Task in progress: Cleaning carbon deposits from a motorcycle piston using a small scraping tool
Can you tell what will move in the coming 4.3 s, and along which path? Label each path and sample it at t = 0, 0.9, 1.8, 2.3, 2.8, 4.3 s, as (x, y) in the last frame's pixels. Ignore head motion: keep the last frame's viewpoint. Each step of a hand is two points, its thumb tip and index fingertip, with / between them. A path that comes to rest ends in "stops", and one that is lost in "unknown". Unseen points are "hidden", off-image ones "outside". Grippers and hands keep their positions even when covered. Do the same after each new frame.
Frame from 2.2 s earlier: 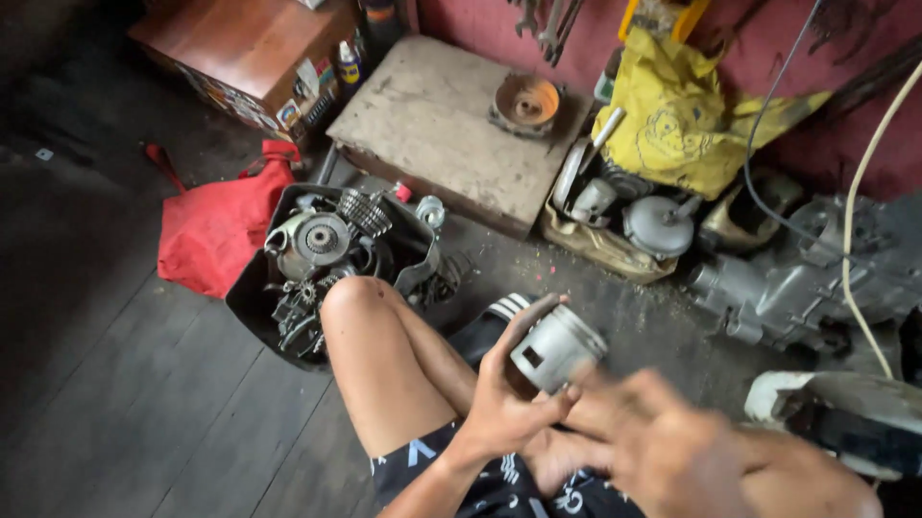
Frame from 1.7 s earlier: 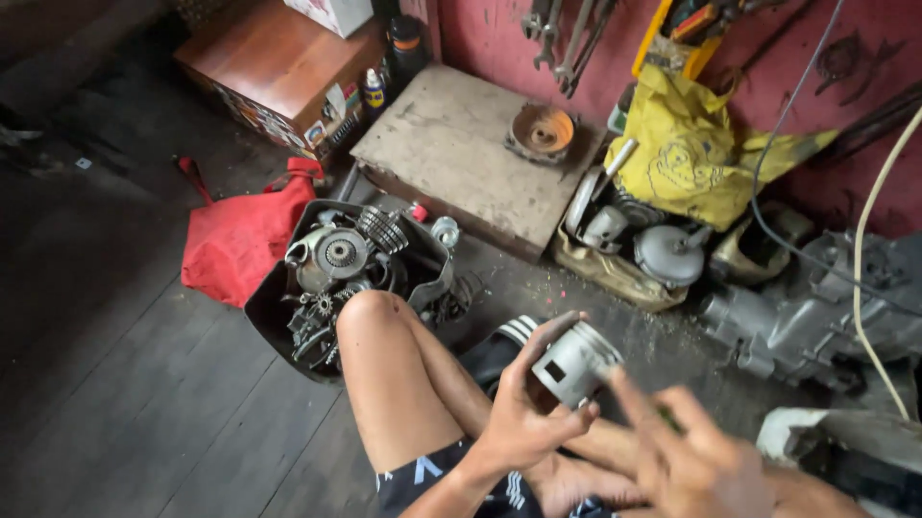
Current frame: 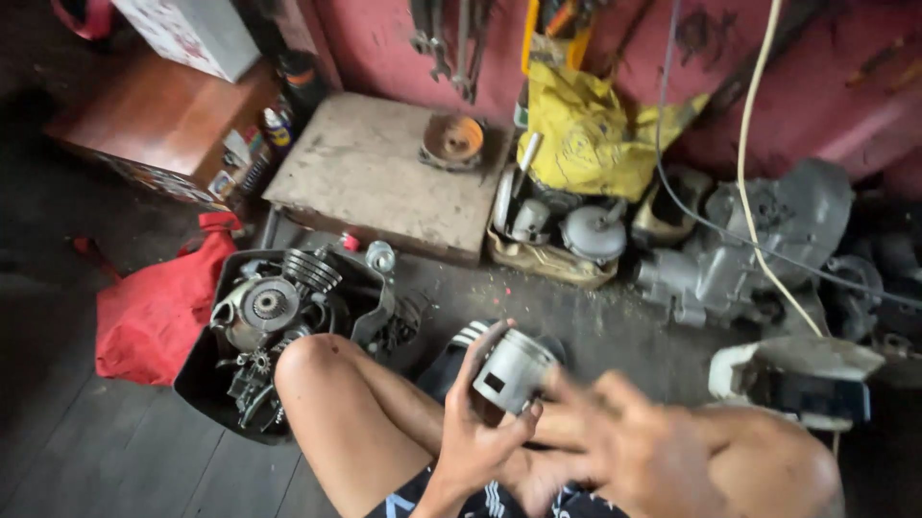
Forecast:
silver metal piston: (514, 371) (511, 373) (510, 389) (527, 395) (553, 397) (540, 378)
green-handled toothbrush: (602, 404) (608, 394) (605, 411) (598, 452) (634, 441) (646, 381)
left hand: (531, 422)/(512, 334) (524, 426)/(501, 329) (532, 435)/(503, 341) (539, 441)/(527, 347) (573, 450)/(563, 377) (576, 418)/(541, 338)
right hand: (589, 459)/(551, 415) (573, 482)/(542, 434) (592, 428)/(555, 401) (596, 417)/(556, 405) (612, 462)/(604, 440) (638, 444)/(571, 380)

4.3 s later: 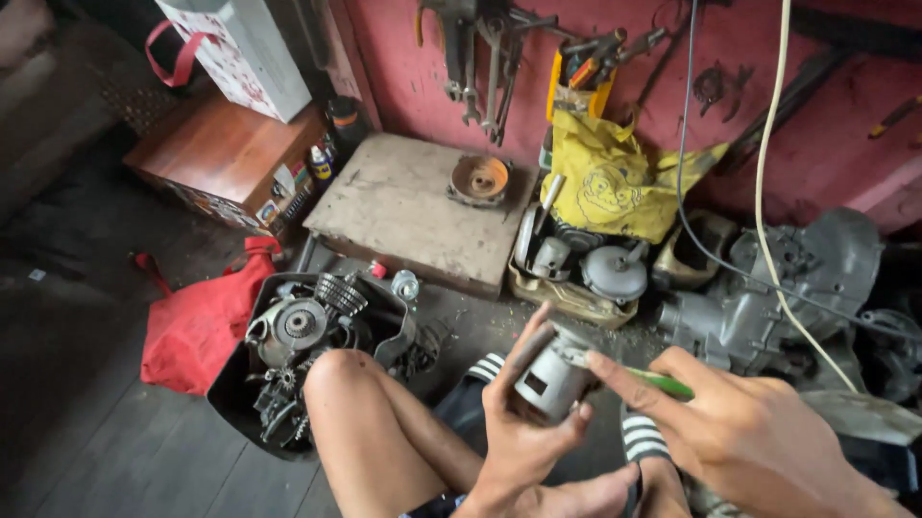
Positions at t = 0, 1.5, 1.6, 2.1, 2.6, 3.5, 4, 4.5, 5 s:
silver metal piston: (555, 373) (548, 366) (555, 368) (547, 358) (533, 355) (542, 358) (534, 351) stops
green-handled toothbrush: (657, 381) (653, 373) (606, 430) (639, 377) (633, 362) (630, 375) (624, 378) (635, 363) (636, 358)
left hand: (588, 413)/(557, 335) (582, 407)/(545, 322) (579, 404)/(547, 321) (580, 406)/(544, 319) (570, 395)/(535, 314) (578, 400)/(545, 312) (564, 396)/(534, 309) stops
right hand: (649, 445)/(583, 375) (644, 414)/(578, 371) (632, 442)/(569, 397) (630, 426)/(567, 374) (626, 413)/(564, 353) (624, 424)/(562, 360) (616, 428)/(554, 369) (607, 434)/(558, 354) (623, 432)/(559, 351)

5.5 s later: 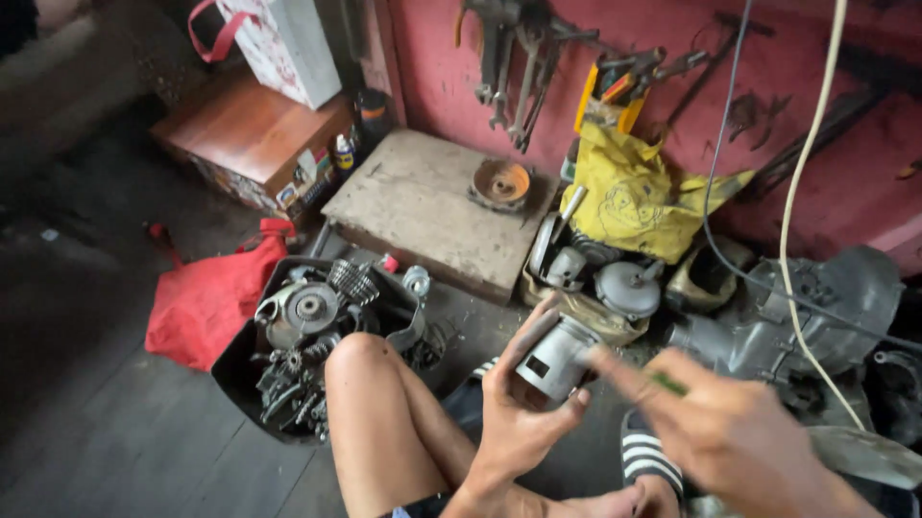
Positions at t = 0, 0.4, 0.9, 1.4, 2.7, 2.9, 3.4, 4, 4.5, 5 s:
silver metal piston: (559, 358) (564, 362) (555, 361) (553, 356) (558, 360) (550, 356) (553, 358) (547, 359) (543, 360) (536, 353)
green-handled toothbrush: (663, 381) (636, 411) (640, 398) (658, 378) (639, 413) (655, 388) (638, 403) (631, 392) (647, 384) (647, 368)
left hand: (586, 403)/(563, 320) (586, 412)/(566, 320) (581, 409)/(557, 315) (581, 404)/(561, 317) (584, 401)/(564, 321) (579, 399)/(557, 314) (583, 401)/(558, 316) (576, 406)/(555, 317) (569, 410)/(548, 321) (564, 397)/(544, 316)
right hand: (630, 467)/(589, 369) (637, 443)/(580, 381) (634, 450)/(578, 376) (642, 434)/(583, 371) (639, 438)/(589, 364) (643, 428)/(592, 362) (641, 430)/(584, 359) (635, 428)/(568, 371) (649, 420)/(577, 372) (640, 416)/(576, 354)

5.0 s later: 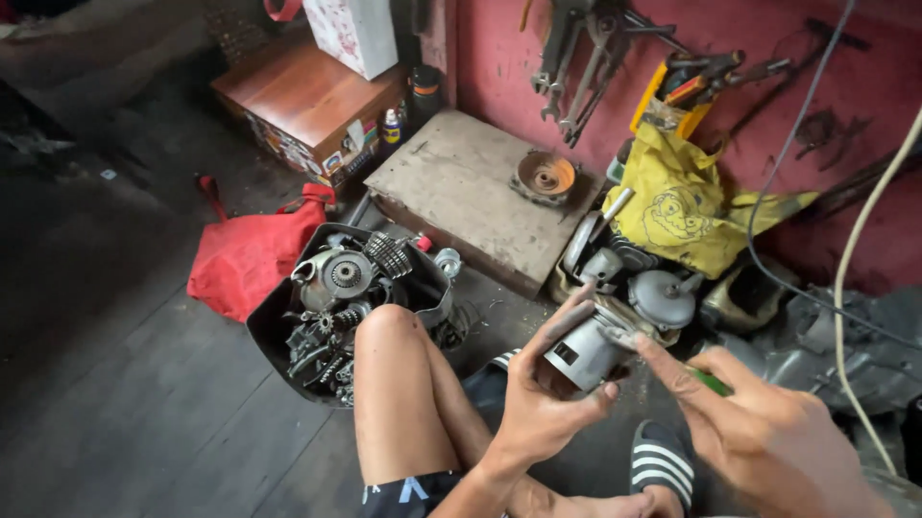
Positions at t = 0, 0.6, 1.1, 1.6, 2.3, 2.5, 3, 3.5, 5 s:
green-handled toothbrush: (702, 378) (661, 421) (670, 411) (659, 417) (682, 413) (712, 385) (708, 378) (720, 378) (707, 373)
right hand: (686, 426)/(628, 356) (679, 441)/(619, 369) (680, 432)/(619, 361) (667, 448)/(613, 364) (684, 436)/(625, 363) (690, 424)/(634, 355) (686, 428)/(631, 355) (691, 423)/(637, 349) (683, 421)/(622, 346)

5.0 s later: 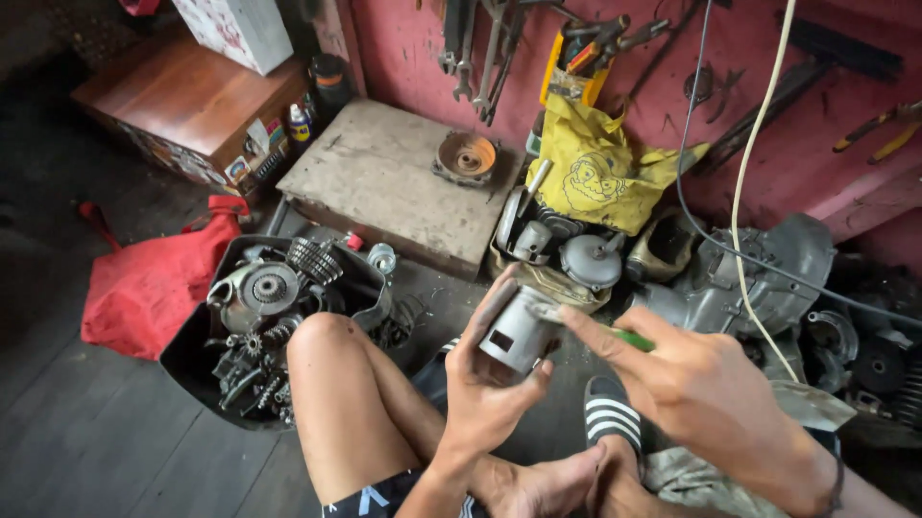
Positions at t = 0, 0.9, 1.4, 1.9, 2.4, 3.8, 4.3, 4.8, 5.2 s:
silver metal piston: (520, 329) (525, 329) (532, 335) (528, 341) (516, 333) (517, 339) (506, 351) (486, 340) (493, 341)
green-handled toothbrush: (628, 338) (599, 373) (601, 380) (608, 372) (610, 372) (587, 368) (608, 366) (608, 349) (584, 370)
left hand: (551, 375)/(521, 288) (549, 379)/(521, 285) (557, 381)/(526, 289) (554, 385)/(523, 289) (550, 381)/(502, 281) (545, 381)/(502, 289) (535, 396)/(490, 298) (516, 385)/(477, 286) (520, 387)/(485, 284)
right hand: (614, 387)/(547, 326) (607, 399)/(545, 346) (611, 419)/(547, 354) (605, 406)/(547, 348) (598, 407)/(544, 343) (593, 404)/(532, 340) (609, 394)/(539, 348) (599, 390)/(530, 340) (591, 399)/(526, 349)

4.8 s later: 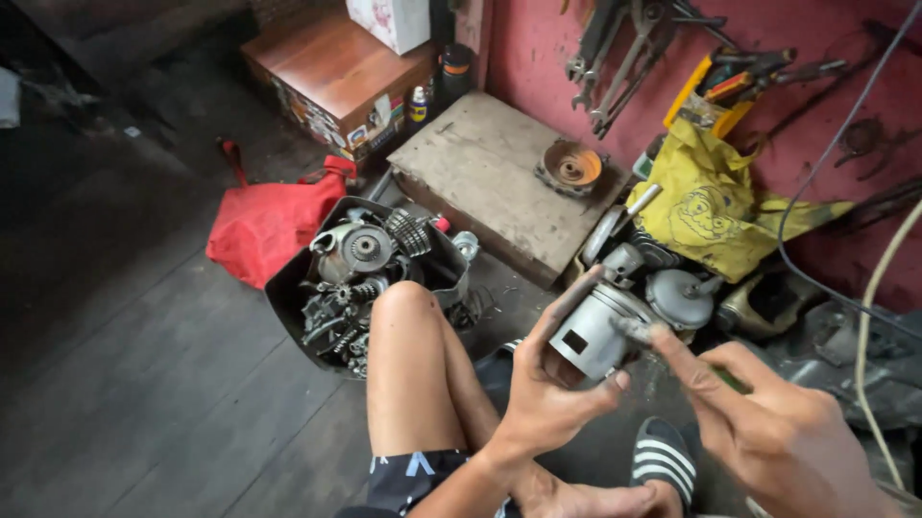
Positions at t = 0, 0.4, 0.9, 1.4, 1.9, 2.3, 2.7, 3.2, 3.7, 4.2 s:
silver metal piston: (599, 332) (607, 335) (596, 325) (599, 320) (607, 322) (599, 315) (606, 314) (596, 326) (597, 325) (594, 317)
green-handled toothbrush: (725, 377) (690, 392) (722, 363) (725, 364) (701, 389) (722, 363) (744, 356) (675, 397) (689, 374) (724, 353)
right hand: (697, 418)/(641, 345) (686, 424)/(632, 354) (702, 409)/(640, 339) (706, 388)/(650, 327) (709, 411)/(648, 345) (711, 384)/(653, 325) (735, 388)/(689, 357) (686, 414)/(640, 340) (678, 414)/(626, 343) (701, 402)/(642, 332)

